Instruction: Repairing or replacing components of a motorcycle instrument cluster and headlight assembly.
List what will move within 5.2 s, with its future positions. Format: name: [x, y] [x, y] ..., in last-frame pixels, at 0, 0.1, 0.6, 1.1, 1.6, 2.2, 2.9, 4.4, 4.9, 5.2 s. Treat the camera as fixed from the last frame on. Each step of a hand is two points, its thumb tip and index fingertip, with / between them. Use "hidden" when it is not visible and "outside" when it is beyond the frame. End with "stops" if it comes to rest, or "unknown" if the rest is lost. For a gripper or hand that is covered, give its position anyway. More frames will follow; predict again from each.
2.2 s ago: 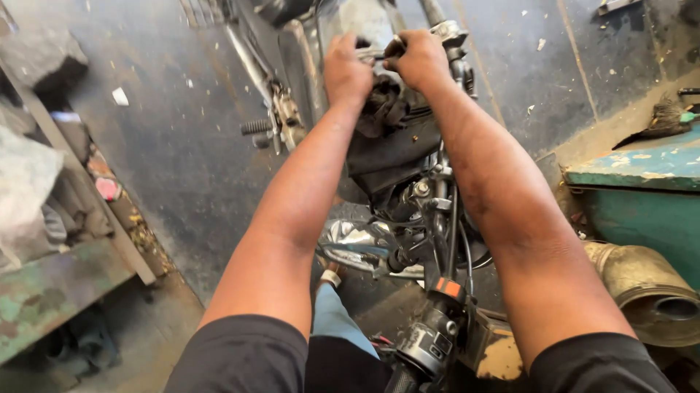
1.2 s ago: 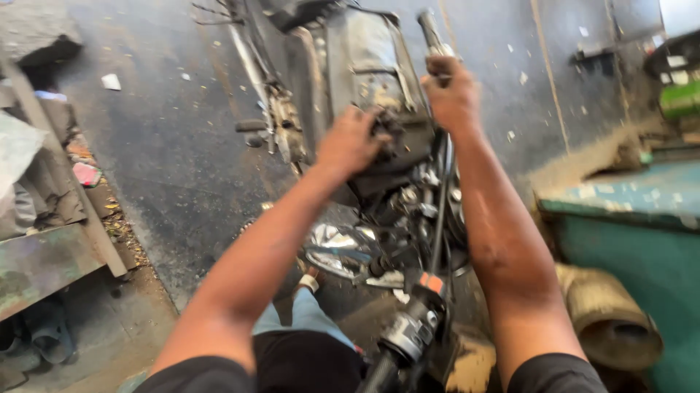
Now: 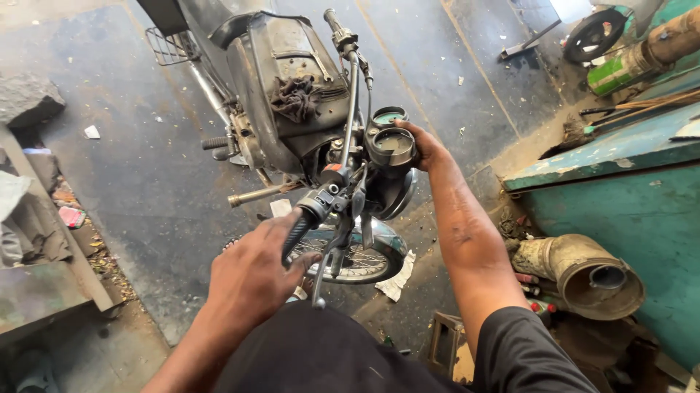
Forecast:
twin-dial instrument cluster: [390, 140] [390, 139] [407, 134] [417, 143] [421, 145] [409, 164] [371, 197] hidden hidden hidden
motorcycle handlebar and front fork assembly: [349, 131] [348, 129] [346, 130] [344, 129] [349, 130] [351, 140] [342, 148] hidden hidden hidden
left hand: [315, 258]/[294, 205] [311, 256]/[292, 208] [312, 250]/[293, 209] [311, 249]/[291, 207] [312, 248]/[294, 207] [206, 217]/[195, 169] [155, 128]/[136, 77] unknown
right hand: [397, 121]/[385, 131] [400, 122]/[388, 130] [421, 118]/[400, 123] [437, 133]/[416, 126] [443, 139]/[420, 129] [430, 162]/[413, 154] [378, 204]/[404, 191] [344, 322]/[349, 314] outside outside

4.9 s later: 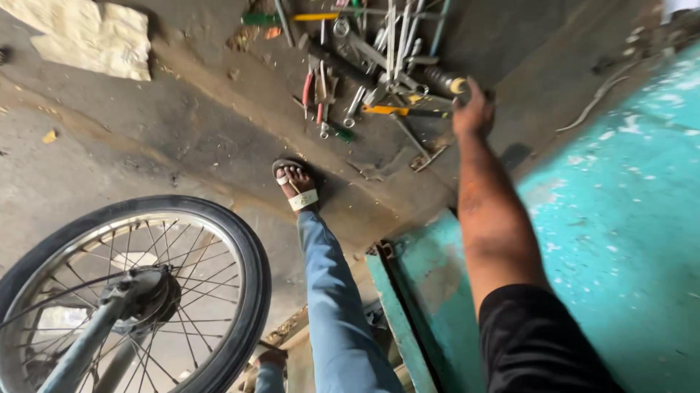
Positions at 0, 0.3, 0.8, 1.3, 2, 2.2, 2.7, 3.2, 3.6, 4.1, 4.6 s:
brown oil bottle with spout: [445, 82] [430, 93] hidden outside outside outside hidden outside outside outside outside
right hand: [455, 101]/[471, 77] [453, 120]/[456, 106] unknown

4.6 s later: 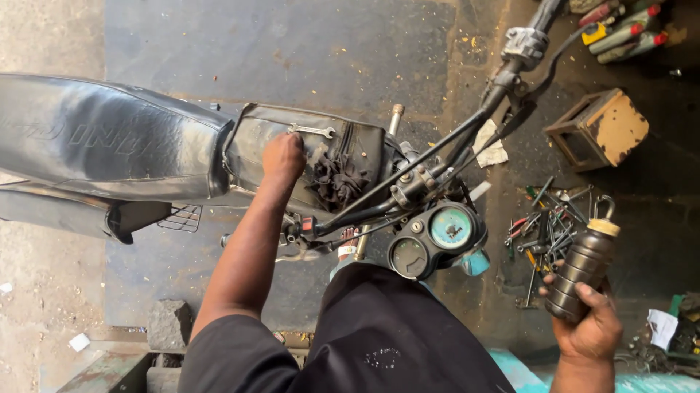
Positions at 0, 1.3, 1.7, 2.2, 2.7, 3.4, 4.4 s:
brown oil bottle with spout: [581, 271] outside outside outside outside outside outside
small metal bolt: hidden [671, 374] [669, 378] [670, 387] [653, 383] [665, 391] [668, 391]
left hand: [298, 148]/[299, 147] [670, 379]/[665, 367] [665, 384]/[666, 373] [666, 392]/[665, 382] [655, 384]/[650, 376] outside/[662, 382] outside/[662, 380]
right hand: [581, 289]/[581, 261] outside outside outside outside outside outside

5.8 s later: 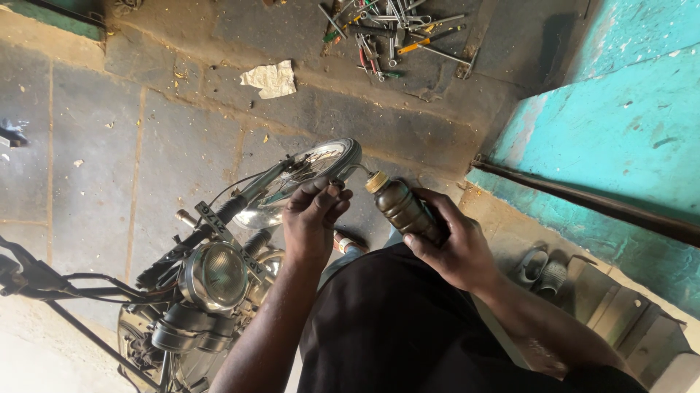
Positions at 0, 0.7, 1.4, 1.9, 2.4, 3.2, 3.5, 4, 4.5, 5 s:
twin-dial instrument cluster: [191, 330] [191, 330] [191, 330] [191, 330] [191, 330] [191, 330] [191, 330] [187, 324] [158, 324] [160, 320]
brown oil bottle with spout: [406, 211] [408, 209] [468, 115] [448, 43] [443, 35] [443, 35] hidden hidden hidden hidden
small metal bolt: [334, 189] [337, 186] hidden hidden hidden [227, 305] [226, 266] [186, 275] [147, 271] [144, 273]
left hand: [330, 191]/[328, 183] [332, 191]/[331, 185] [282, 156]/[282, 154] unknown
right hand: [407, 239]/[414, 196] [419, 225]/[413, 190] [469, 100]/[478, 92] [450, 57]/[453, 43] [430, 45]/[434, 33] [223, 307]/[209, 308] [229, 268]/[220, 264] [185, 275]/[188, 275] [146, 268]/[146, 272] [139, 272]/[143, 271]

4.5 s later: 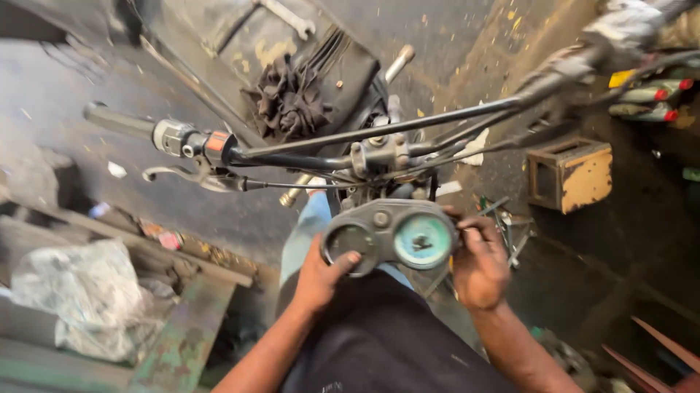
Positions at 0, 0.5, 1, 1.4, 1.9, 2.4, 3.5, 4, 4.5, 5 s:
twin-dial instrument cluster: [388, 238] [388, 231] [392, 225] [396, 222] [396, 218] [394, 209] [395, 218] [392, 214] [394, 220] [390, 205]
left hand: [354, 252]/[343, 234] [359, 252]/[346, 230] [352, 236]/[355, 236] [348, 223]/[356, 232] [349, 217]/[357, 243] [350, 211]/[360, 236] [355, 215]/[355, 225] [338, 231]/[344, 221] [336, 198]/[342, 197] [336, 192]/[331, 214]
right hand: [472, 235]/[463, 227] [476, 237]/[468, 227] [475, 228]/[465, 219] [469, 211]/[457, 205] [466, 200]/[457, 195] [467, 189]/[457, 187] [471, 192]/[461, 190] [471, 191]/[461, 189] [462, 209]/[471, 211] [464, 196]/[462, 192]

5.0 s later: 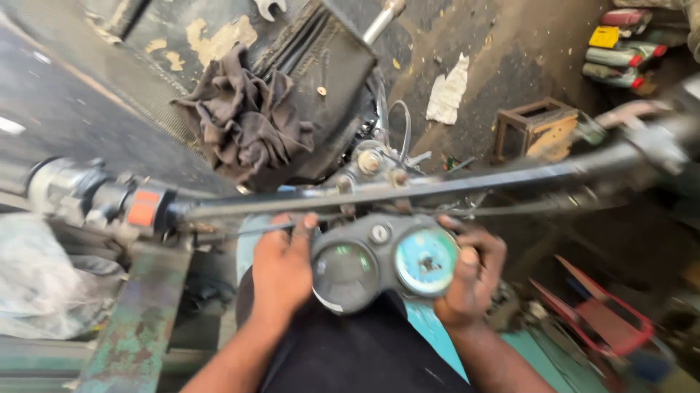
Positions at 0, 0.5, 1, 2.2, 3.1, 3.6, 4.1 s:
twin-dial instrument cluster: [383, 262] [411, 270] [447, 272] [433, 268] [430, 266] [432, 268] [436, 271]
left hand: [310, 221]/[304, 243] [386, 291]/[357, 277] [437, 304]/[444, 276] [426, 303]/[431, 260] [425, 301]/[423, 262] [427, 300]/[422, 267] [431, 302]/[428, 268]
right hand: [469, 253]/[464, 240] [488, 262]/[492, 245] [451, 241]/[450, 228] [401, 211]/[406, 201] [400, 204]/[408, 200] [395, 204]/[407, 199] [393, 206]/[406, 196]

